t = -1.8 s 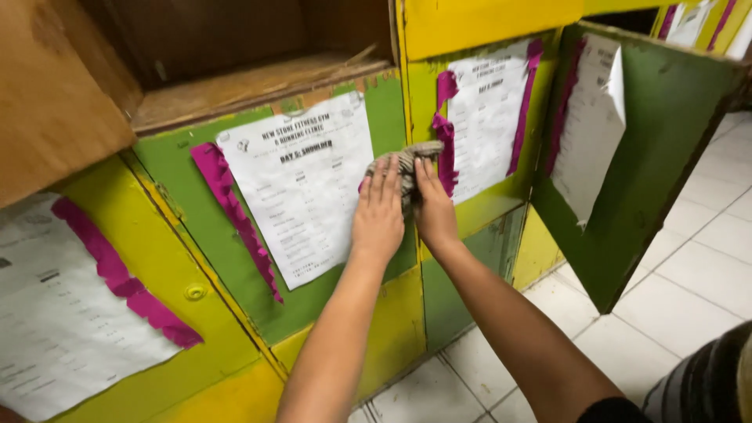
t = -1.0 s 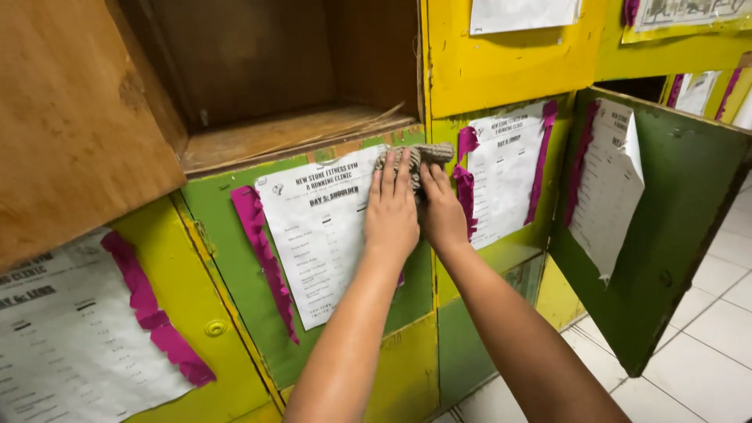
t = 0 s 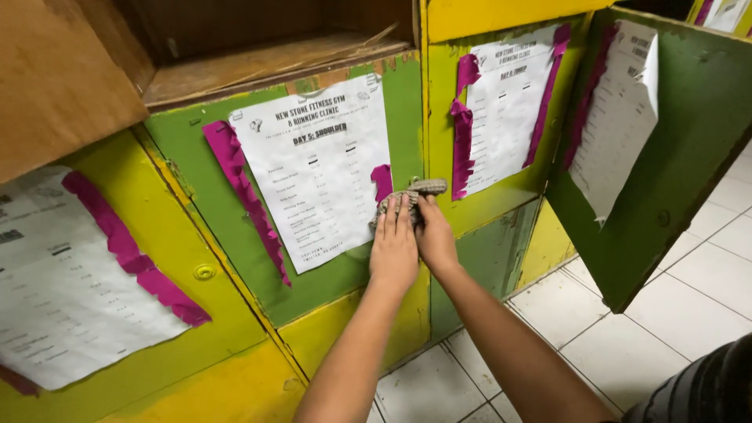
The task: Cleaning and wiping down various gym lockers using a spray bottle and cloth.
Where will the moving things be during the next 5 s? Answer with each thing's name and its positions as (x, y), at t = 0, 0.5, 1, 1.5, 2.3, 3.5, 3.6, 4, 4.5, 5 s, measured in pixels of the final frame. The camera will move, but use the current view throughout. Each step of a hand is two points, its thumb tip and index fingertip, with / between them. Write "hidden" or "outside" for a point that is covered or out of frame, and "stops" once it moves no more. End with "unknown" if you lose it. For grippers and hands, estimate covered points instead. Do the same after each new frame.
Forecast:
grey-beige cleaning cloth: (414, 200) (416, 240) (407, 268) (385, 281) (406, 113) (462, 30) outside hidden hidden hidden
green locker door with Day 5 Shoulder sheet: (305, 182) (305, 182) (305, 182) (305, 182) (305, 182) (153, 94) (75, 60) hidden hidden hidden
left hand: (410, 242)/(404, 210) (415, 281)/(410, 247) (398, 305)/(396, 274) (377, 322)/(373, 289) (389, 120)/(377, 62) (400, 87)/outside (399, 126)/outside unknown
right hand: (419, 221)/(421, 197) (427, 260)/(426, 235) (412, 289)/(414, 261) (385, 305)/(389, 276) (429, 101)/(412, 50) (499, 54)/outside (502, 47)/outside unknown

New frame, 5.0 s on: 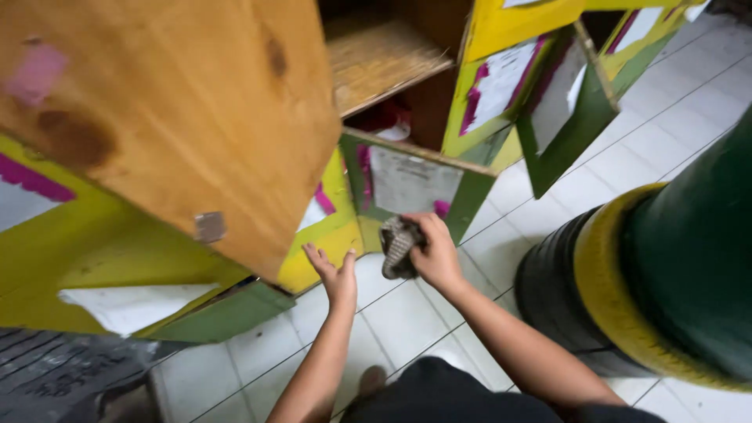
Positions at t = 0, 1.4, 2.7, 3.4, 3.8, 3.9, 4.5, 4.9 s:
grey-beige cleaning cloth: (399, 244) (462, 246) (435, 264) (416, 255) (418, 262) (425, 264) (384, 222) (367, 217)
yellow locker door with plywood back and exercise list: (194, 106) (442, 96) (456, 132) stops
left hand: (353, 251)/(306, 243) (464, 258)/(449, 211) (430, 280)/(430, 246) (403, 257)/(406, 249) (410, 240)/(416, 236) (409, 236)/(419, 235) (367, 208)/(368, 201) (356, 206)/(353, 190)
right hand: (422, 245)/(407, 216) (478, 226)/(484, 194) (458, 243)/(453, 249) (429, 249)/(430, 247) (431, 255)/(434, 236) (444, 243)/(443, 234) (407, 225)/(421, 218) (381, 227)/(393, 208)

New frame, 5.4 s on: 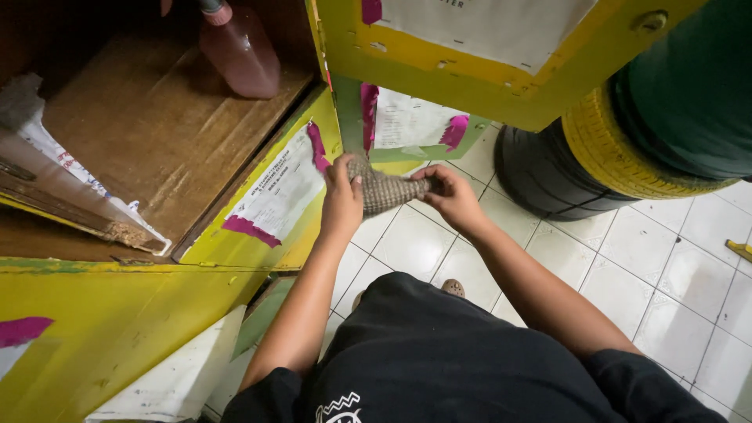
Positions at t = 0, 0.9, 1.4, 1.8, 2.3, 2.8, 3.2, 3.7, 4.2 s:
grey-beige cleaning cloth: (383, 189) (362, 205) (341, 216) (342, 210) (341, 202) (362, 214) (359, 219) (345, 219) (342, 218)
pink spray bottle: (239, 49) (239, 49) (250, 44) (264, 63) (386, 150) (416, 240) (417, 238) (412, 236) (405, 235)
left hand: (360, 178)/(352, 155) (359, 205)/(348, 187) (332, 217)/(334, 206) (332, 211)/(328, 194) (336, 187)/(330, 174) (361, 188)/(358, 180) (358, 191)/(357, 185) (335, 192)/(335, 185) (337, 193)/(336, 186)
right hand: (420, 195)/(416, 177) (370, 158)/(374, 121) (244, 40)/outside (251, 48)/(253, 1) (382, 163)/(367, 112) (395, 238)/(377, 208) (395, 236)/(381, 214) (391, 235)/(377, 217) (383, 235)/(367, 214)

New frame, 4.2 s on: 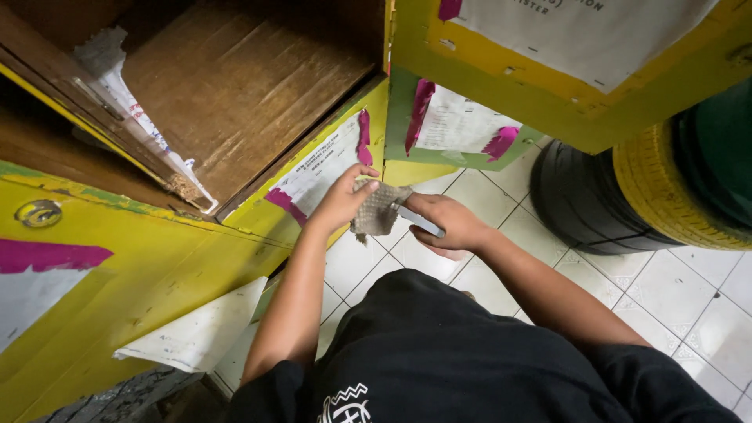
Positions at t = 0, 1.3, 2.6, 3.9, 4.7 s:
grey-beige cleaning cloth: (377, 209) (344, 151) (441, 188) (694, 176) (631, 264)
pink spray bottle: (439, 236) (286, 63) (300, 71) (300, 71) hidden
yellow locker door with plywood back and exercise list: (570, 59) (570, 59) (570, 59) (654, 4) (225, 95)
left hand: (377, 183)/(376, 177) (326, 111)/(264, 72) (429, 161)/(417, 147) (631, 235)/(633, 191) outside
right hand: (417, 233)/(404, 210) (281, 43)/(288, 10) (435, 188)/(435, 171) (723, 138)/outside (649, 261)/(637, 226)

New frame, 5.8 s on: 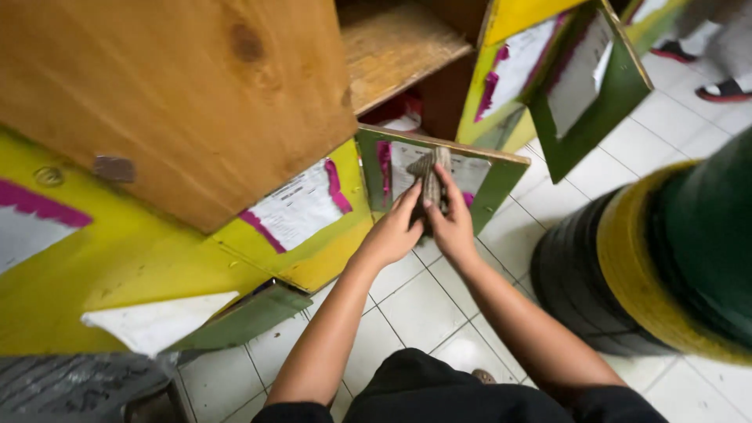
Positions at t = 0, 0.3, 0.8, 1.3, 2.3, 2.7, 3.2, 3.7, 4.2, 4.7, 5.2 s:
grey-beige cleaning cloth: (431, 179) (468, 114) (445, 135) (461, 129) (389, 87) (394, 72) (395, 77) (390, 56) (386, 47) (383, 44) (382, 41)
green locker door with Day 5 Shoulder sheet: (432, 179) (432, 179) (441, 177) (456, 165) (440, 110) stops
left hand: (422, 219)/(415, 178) (433, 217)/(430, 177) (417, 206)/(411, 169) (454, 150)/(448, 112) (393, 107)/(389, 88) (392, 93)/(383, 82) (395, 95)/(383, 77) (389, 75)/(374, 56) (387, 66)/(370, 50) (387, 60)/(370, 43) (387, 54)/(367, 39)
right hand: (427, 202)/(438, 165) (459, 156)/(448, 118) (455, 158)/(449, 120) (465, 142)/(456, 116) (412, 87)/(402, 75) (409, 85)/(397, 66) (406, 99)/(402, 78) (401, 74)/(388, 55) (393, 65)/(382, 49) (391, 59)/(380, 42) (390, 53)/(377, 37)

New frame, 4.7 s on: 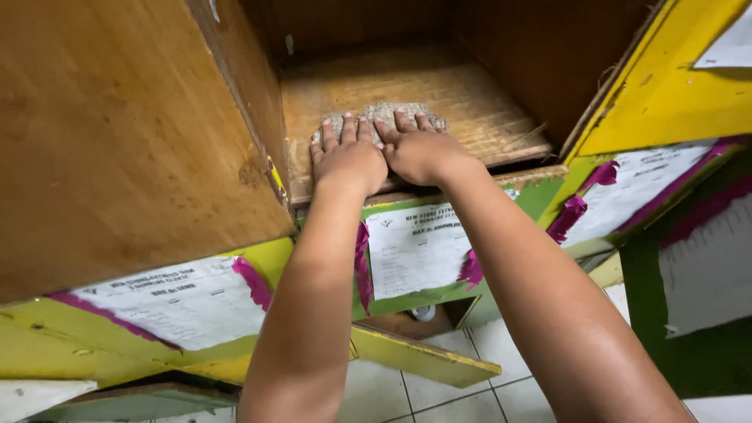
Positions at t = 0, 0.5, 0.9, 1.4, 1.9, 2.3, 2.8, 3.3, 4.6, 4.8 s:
grey-beige cleaning cloth: (378, 122) (380, 117) (383, 111) (390, 120) (386, 110) (383, 108) (382, 93) (388, 119) (525, 246) (533, 352)
green locker door with Day 5 Shoulder sheet: (421, 249) (421, 249) (421, 249) (421, 249) (421, 249) (421, 249) (421, 249) (421, 249) (439, 304) (421, 324)
left hand: (377, 146)/(361, 115) (381, 137)/(361, 109) (381, 136)/(367, 108) (394, 141)/(374, 112) (392, 126)/(372, 100) (389, 118)/(370, 94) unknown
right hand: (382, 146)/(376, 117) (385, 136)/(376, 110) (387, 138)/(381, 109) (394, 142)/(388, 113) (389, 128)/(385, 100) (386, 119)/(382, 93) (386, 109)/(386, 81) (399, 139)/(395, 116) (549, 284)/(558, 253) (542, 367)/(551, 346)

